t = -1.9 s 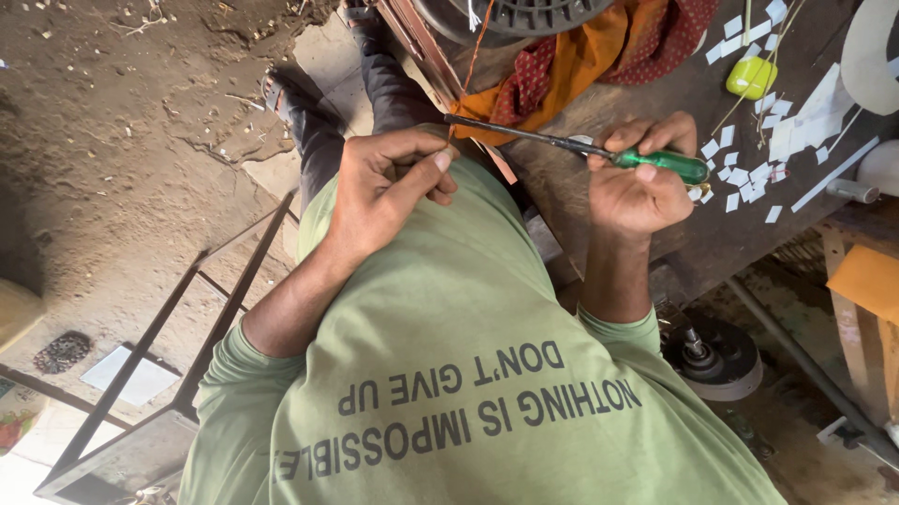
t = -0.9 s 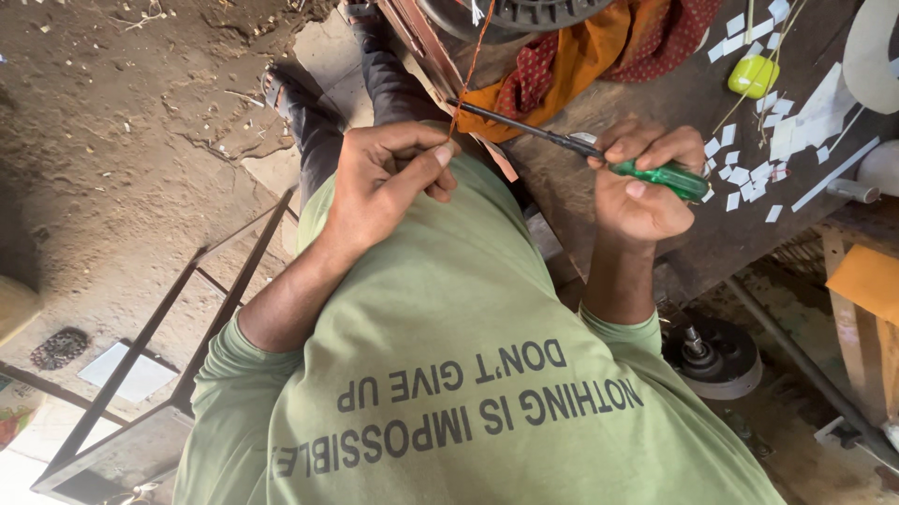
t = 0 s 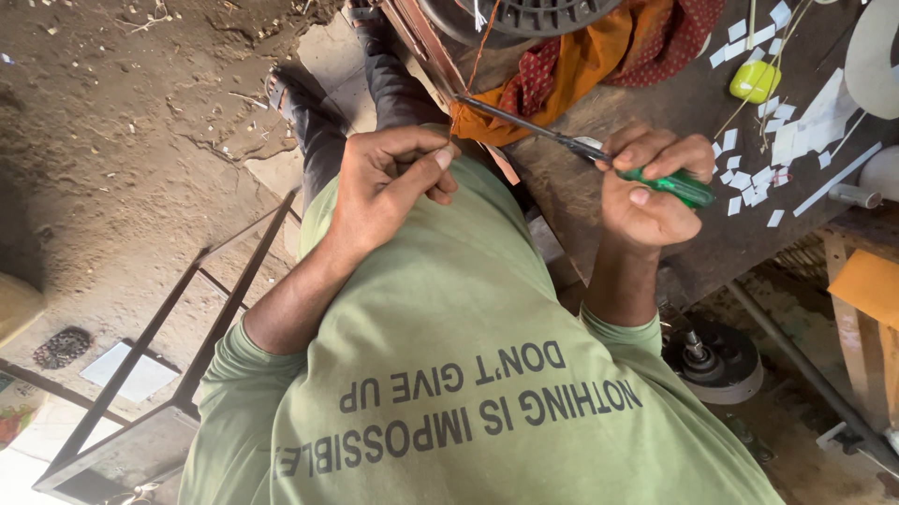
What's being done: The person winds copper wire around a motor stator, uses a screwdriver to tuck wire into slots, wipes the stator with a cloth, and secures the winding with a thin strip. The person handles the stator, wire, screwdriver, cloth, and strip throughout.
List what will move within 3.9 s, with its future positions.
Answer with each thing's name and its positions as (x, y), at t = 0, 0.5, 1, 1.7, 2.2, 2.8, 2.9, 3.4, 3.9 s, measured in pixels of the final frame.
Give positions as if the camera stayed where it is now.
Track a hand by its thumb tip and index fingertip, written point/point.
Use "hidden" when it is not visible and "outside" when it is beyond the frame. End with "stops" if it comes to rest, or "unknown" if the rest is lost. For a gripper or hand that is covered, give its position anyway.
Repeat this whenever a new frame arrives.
green-handled screwdriver: (596, 153) (607, 142) (613, 116) (741, 141) (775, 146) (739, 138) (705, 149) (420, 98) (425, 168)
red dotted and orange cloth: (593, 59) (593, 59) (593, 59) (593, 59) (593, 59) (537, 52) (509, 48) (373, 95) (239, 113)
large black plastic wire spool: (523, 15) (523, 15) (523, 15) outside hidden hidden hidden hidden hidden
left hand: (441, 152)/(454, 154) (443, 153)/(454, 152) (445, 159)/(455, 158) (426, 12)/outside unknown
right hand: (638, 193)/(656, 170) (650, 166)/(661, 145) (650, 147)/(662, 125) (764, 180)/(784, 165) (779, 191)/(801, 175) (728, 178)/(745, 162) (675, 173)/(691, 155) (454, 116)/(459, 100) (482, 191)/(489, 169)

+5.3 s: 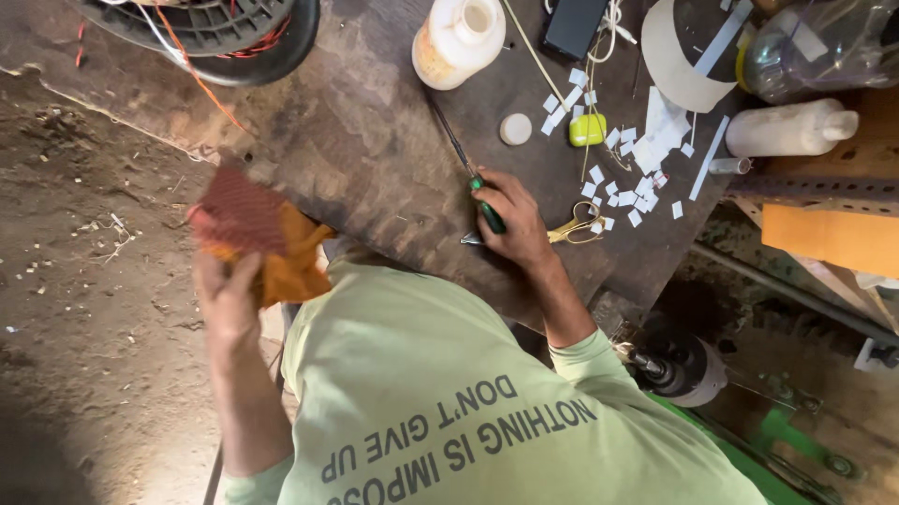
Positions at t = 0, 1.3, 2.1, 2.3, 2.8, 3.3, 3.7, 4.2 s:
red dotted and orange cloth: (260, 236) (351, 84) (351, 84) (351, 84) (351, 84) (389, 191) (344, 245) (261, 308)
stained white plastic bottle: (458, 39) (474, 48) (469, 39) (463, 41) (459, 47) (562, 19) outside outside
round white bottle cap: (515, 129) (501, 28) (489, 20) hidden hidden hidden hidden (647, 78)
left hand: (261, 251)/(247, 223) (475, 90)/(454, 9) (478, 80)/(453, 2) (475, 87)/(450, 4) (476, 93)/(445, 17) (402, 179)/(391, 151) (299, 260)/(300, 243) (226, 315)/(228, 317)
right hand: (476, 209)/(475, 190) (517, 53)/(481, 32) (506, 42)/outside (485, 35)/outside (454, 40)/(488, 12) unknown

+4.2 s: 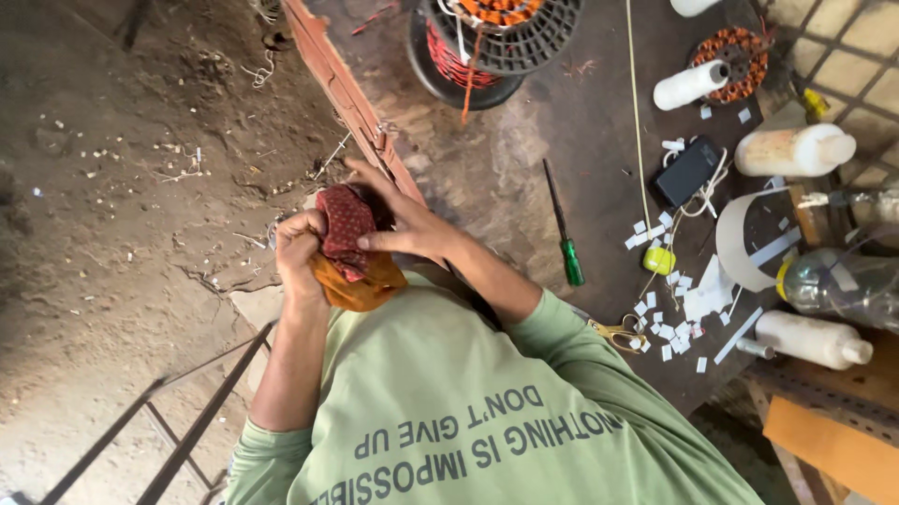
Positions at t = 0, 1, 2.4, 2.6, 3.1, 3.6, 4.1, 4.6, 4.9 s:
red dotted and orange cloth: (354, 247) (298, 179) (294, 203) (315, 197) (392, 178) (377, 189) (369, 181) (233, 191) (276, 193)
copper-wound stator with shaft and lead wires: (499, 6) (499, 6) outside outside (460, 85) (457, 158) (452, 154) (500, 152) (485, 166)
left hand: (317, 240)/(323, 241) (272, 199)/(294, 170) (257, 218)/(269, 183) (281, 212)/(300, 181) (382, 206)/(377, 162) (410, 205)/(379, 161) (411, 204)/(361, 176) (184, 210)/(187, 166) (228, 188)/(247, 156)
right hand: (358, 244)/(346, 173) (335, 188)/(320, 188) outside outside (472, 70)/(471, 61) (444, 159)/(452, 162) (436, 167)/(436, 170) (500, 155)/(506, 150) (488, 177)/(497, 170)

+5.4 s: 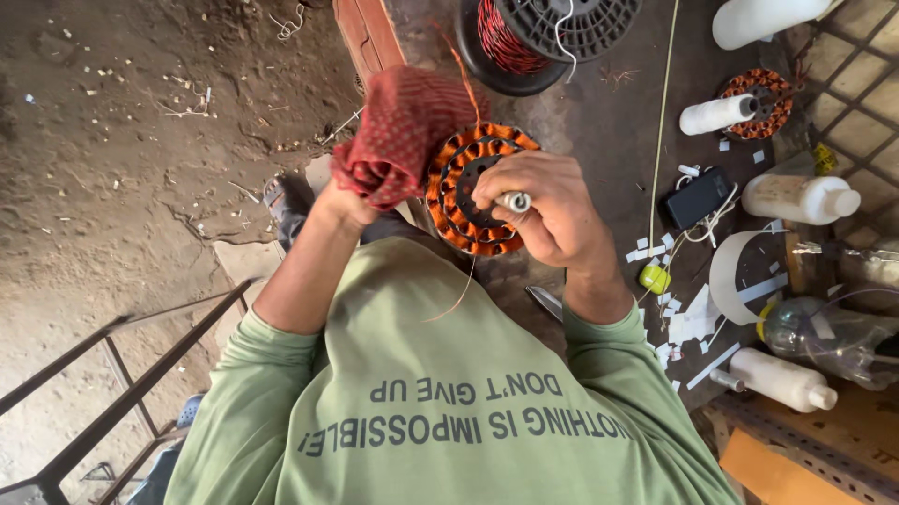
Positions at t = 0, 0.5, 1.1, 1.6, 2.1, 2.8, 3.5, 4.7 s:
red dotted and orange cloth: (400, 133) (433, 147) (433, 138) (265, 77) (421, 145) (238, 103) (445, 156) (441, 158)
copper-wound stator with shaft and lead wires: (485, 189) (487, 204) (473, 215) (503, 223) (470, 216) (496, 228) (475, 231) (470, 219)
left hand: (367, 147)/(408, 103) (456, 157)/(452, 120) (418, 117)/(441, 95) (241, 82)/(274, 69) (437, 157)/(434, 129) (227, 88)/(253, 76) (445, 179)/(445, 134) (465, 172)/(456, 145)
right hand: (493, 202)/(491, 195) (477, 222)/(469, 211) (472, 242)/(457, 224) (517, 240)/(505, 234) (465, 238)/(452, 220) (501, 236)/(494, 232) (505, 215)/(496, 202) (464, 241)/(453, 225)

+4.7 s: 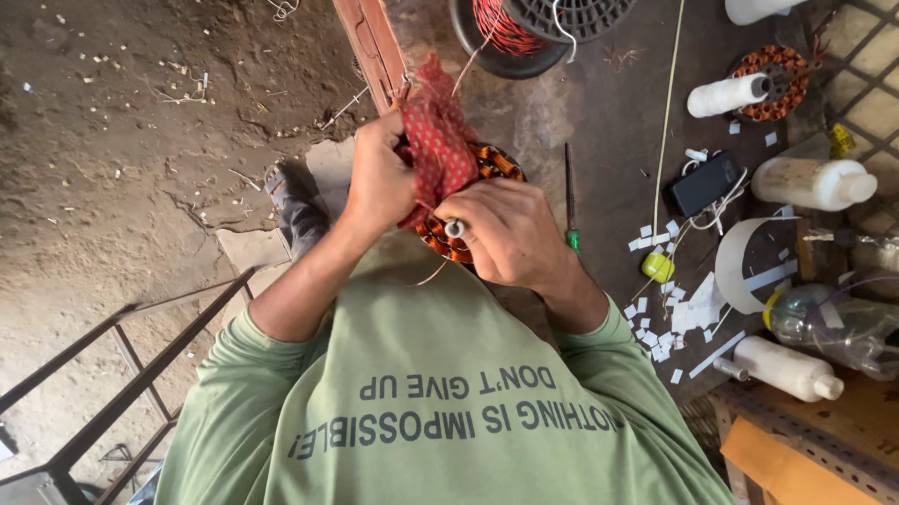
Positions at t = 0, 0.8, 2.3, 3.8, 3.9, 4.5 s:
red dotted and orange cloth: (435, 137) (228, 81) outside hidden hidden hidden
copper-wound stator with shaft and lead wires: (468, 202) (494, 204) outside (548, 96) (552, 103) (535, 103)
left hand: (461, 152)/(451, 124) (210, 62)/(231, 55) outside (499, 141)/(519, 108) (523, 147)/(554, 123) (539, 143)/(553, 132)
right hand: (460, 225)/(447, 209) (498, 217)/(492, 210) outside (536, 167)/(560, 158) (536, 163)/(550, 160) (560, 165)/(566, 162)

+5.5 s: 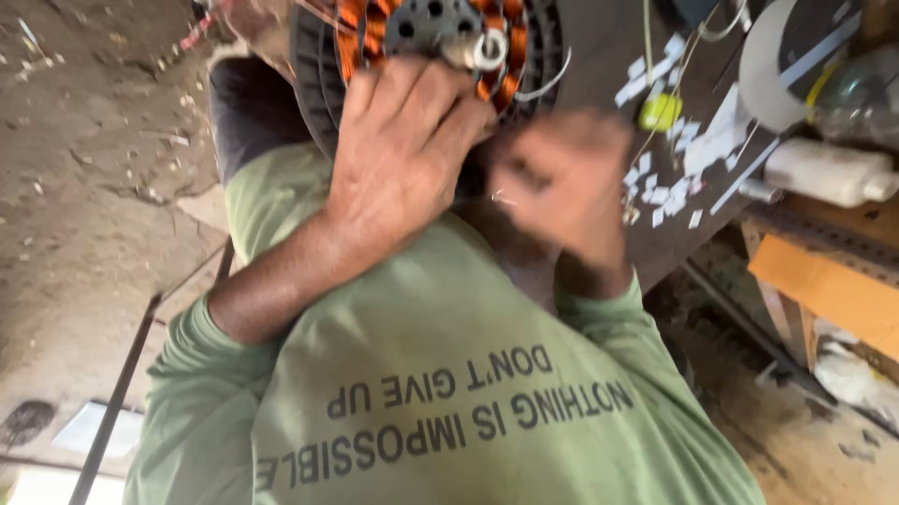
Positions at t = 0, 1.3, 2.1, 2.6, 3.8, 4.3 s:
copper-wound stator with shaft and lead wires: (433, 35) (438, 67) (434, 88) (444, 35) (437, 41) (390, 77)
left hand: (468, 133)/(480, 115) (472, 161)/(481, 138) (469, 174)/(479, 159) (462, 232)/(490, 229) (435, 153)/(441, 151) (411, 176)/(405, 173)
right hand: (510, 139)/(510, 142) (502, 157)/(505, 154) (501, 178)/(509, 171) (481, 177)/(481, 162) (505, 185)/(524, 172) (499, 200)/(519, 188)

